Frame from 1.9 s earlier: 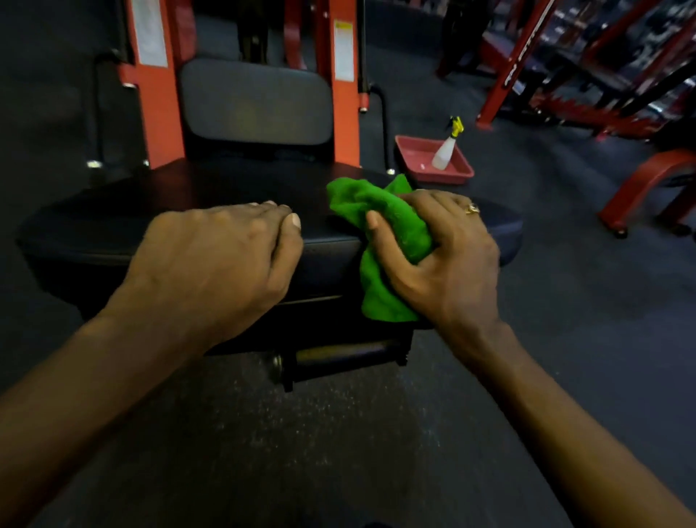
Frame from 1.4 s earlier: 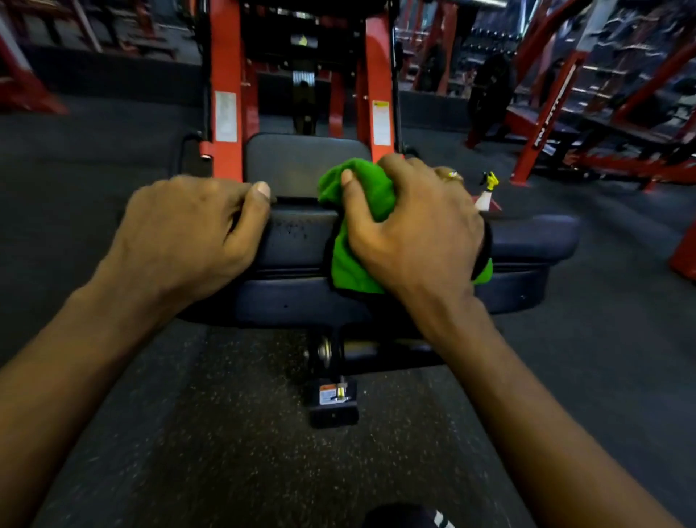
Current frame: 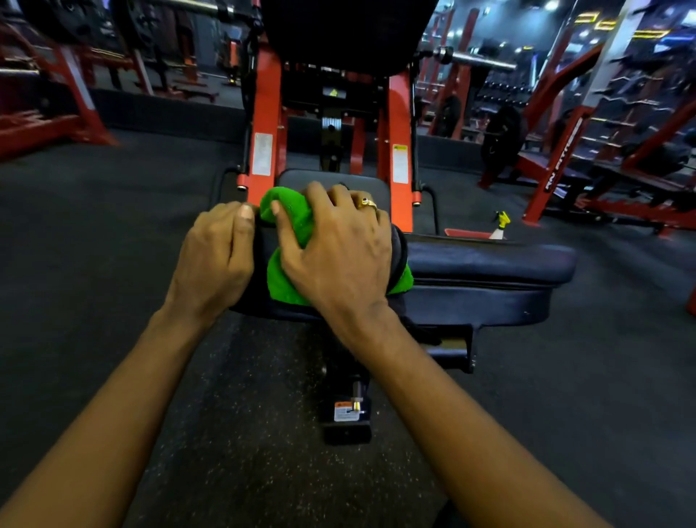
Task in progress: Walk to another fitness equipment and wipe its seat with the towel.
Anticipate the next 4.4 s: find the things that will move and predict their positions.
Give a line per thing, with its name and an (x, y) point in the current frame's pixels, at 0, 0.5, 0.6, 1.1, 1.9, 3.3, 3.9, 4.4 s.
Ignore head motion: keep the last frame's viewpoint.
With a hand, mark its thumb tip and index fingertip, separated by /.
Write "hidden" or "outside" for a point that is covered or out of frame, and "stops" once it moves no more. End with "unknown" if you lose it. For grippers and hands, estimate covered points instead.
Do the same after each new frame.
green and black towel: (299, 240) (357, 242) (322, 237) (296, 239) (295, 237) (300, 229) (205, 236) (289, 230)
left hand: (240, 210)/(251, 229) (217, 213)/(247, 221) (212, 212)/(243, 221) (215, 214)/(238, 223) (206, 224)/(229, 219) (203, 216)/(239, 216) (209, 220)/(236, 218) (207, 225)/(239, 220)
right hand: (274, 207)/(303, 206) (330, 210)/(356, 213) (298, 208)/(327, 210) (266, 211)/(299, 204) (265, 212)/(297, 200) (280, 206)/(302, 201) (191, 221)/(220, 206) (266, 199)/(283, 194)

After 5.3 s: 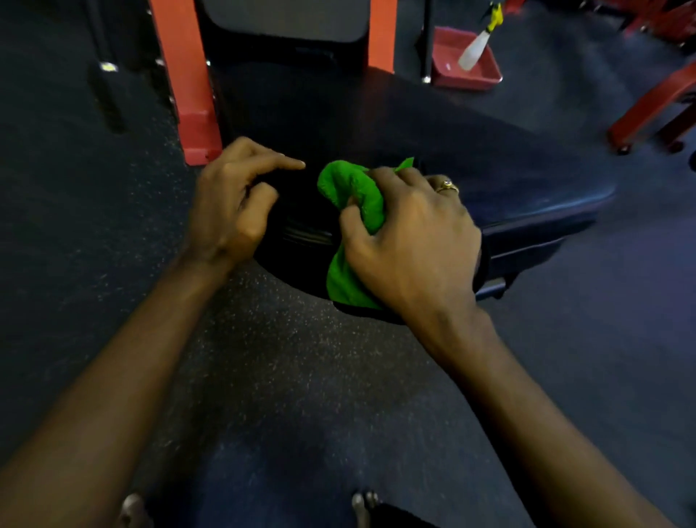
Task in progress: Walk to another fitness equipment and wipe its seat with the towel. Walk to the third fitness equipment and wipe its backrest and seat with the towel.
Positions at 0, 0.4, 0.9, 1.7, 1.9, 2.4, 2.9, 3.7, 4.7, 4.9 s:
green and black towel: (364, 223) (394, 212) (435, 199) (530, 154) (460, 172) (515, 164) (574, 153) outside hidden outside
left hand: (273, 187)/(298, 160) (321, 185)/(315, 158) (329, 181)/(318, 156) (357, 182)/(325, 150) (363, 183)/(328, 150) (382, 170)/(337, 145) (524, 178)/(503, 153) unknown
right hand: (353, 202)/(368, 184) (388, 192)/(397, 182) (431, 199)/(432, 179) (526, 150)/(525, 146) (448, 173)/(441, 157) (493, 168)/(491, 155) (581, 147)/(577, 144) unknown

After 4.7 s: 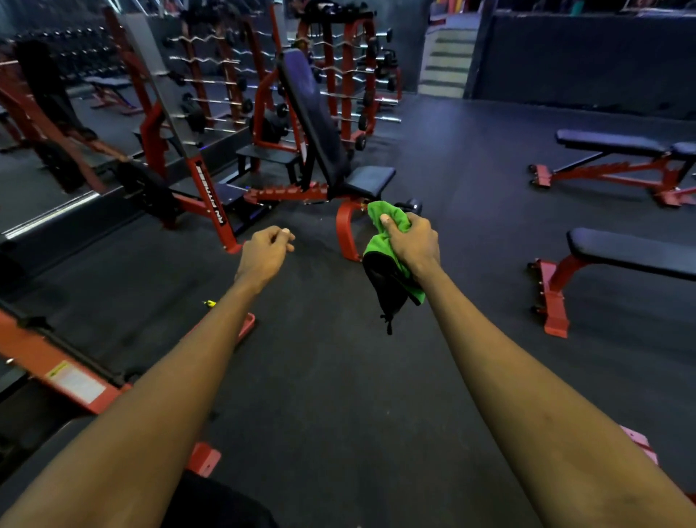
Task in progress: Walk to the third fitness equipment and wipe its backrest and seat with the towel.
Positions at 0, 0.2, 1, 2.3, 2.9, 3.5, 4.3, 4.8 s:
green and black towel: (388, 259) (392, 230) (383, 143) (342, 87) (311, 71) (297, 67) (300, 60) (297, 56)
left hand: (285, 232)/(295, 240) (303, 199)/(311, 206) (325, 120)/(328, 125) (305, 65)/(307, 68) (286, 56)/(286, 51) stops
right hand: (384, 214)/(395, 221) (386, 190)/(397, 196) (380, 115)/(385, 126) (339, 70)/(342, 77) (308, 59)/(310, 62) (296, 62)/(300, 57) (298, 59)/(303, 56) (296, 51)/(300, 47)

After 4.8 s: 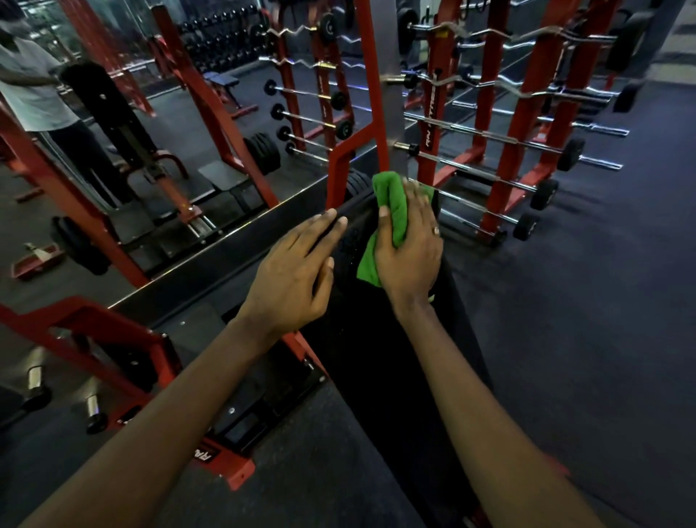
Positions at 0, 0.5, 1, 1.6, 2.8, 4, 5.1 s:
green and black towel: (389, 226) (377, 260) (342, 320) (330, 330) (342, 311) (401, 223) (429, 281)
left hand: (326, 258)/(336, 217) (326, 255)/(336, 220) (317, 250)/(336, 219) (302, 243)/(335, 219) (305, 246)/(326, 217) (357, 250)/(374, 208) (392, 268)/(408, 224)
right hand: (387, 209)/(409, 181) (376, 240)/(392, 208) (338, 305)/(356, 275) (329, 311)/(353, 287) (342, 293)/(368, 267) (404, 211)/(415, 199) (438, 255)/(447, 251)

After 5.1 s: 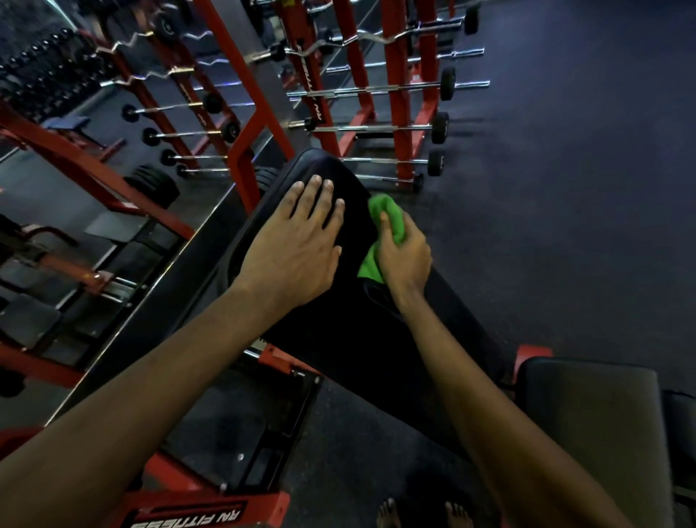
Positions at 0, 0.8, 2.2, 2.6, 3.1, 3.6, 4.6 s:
green and black towel: (381, 240) (388, 229) (370, 354) (373, 345) (401, 342) (431, 341) (415, 283)
left hand: (341, 240)/(338, 190) (344, 239)/(341, 187) (372, 240)/(370, 198) (372, 239)/(370, 199) (372, 244)/(368, 203) (398, 259)/(397, 225) (367, 237)/(368, 191)
right hand: (379, 210)/(385, 203) (388, 207)/(389, 204) (369, 343)/(381, 310) (372, 344)/(381, 307) (400, 329)/(415, 305) (433, 323)/(444, 307) (417, 259)/(426, 252)

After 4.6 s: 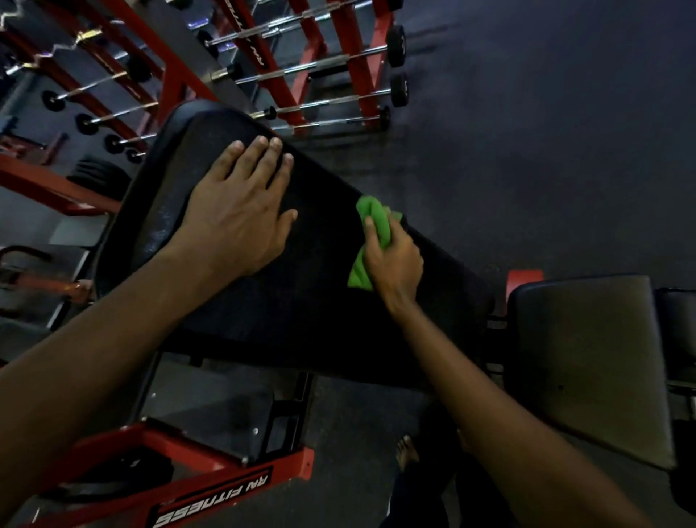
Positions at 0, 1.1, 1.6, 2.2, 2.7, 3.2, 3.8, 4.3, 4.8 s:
green and black towel: (372, 241) (300, 354) (267, 361) (209, 376) (285, 382) (249, 371) (257, 377) (281, 382) (312, 380)
left hand: (292, 203)/(282, 142) (219, 269)/(239, 211) (198, 285)/(229, 229) (188, 279)/(232, 231) (218, 273)/(228, 218) (217, 276)/(217, 227) (218, 280)/(223, 234) (183, 309)/(212, 252) (231, 343)/(247, 280)
right hand: (367, 214)/(379, 202) (299, 338)/(315, 305) (270, 355)/(285, 331) (198, 365)/(237, 318) (291, 372)/(322, 341) (250, 361)/(278, 328) (265, 358)/(285, 328) (288, 366)/(315, 332) (325, 366)/(346, 338)

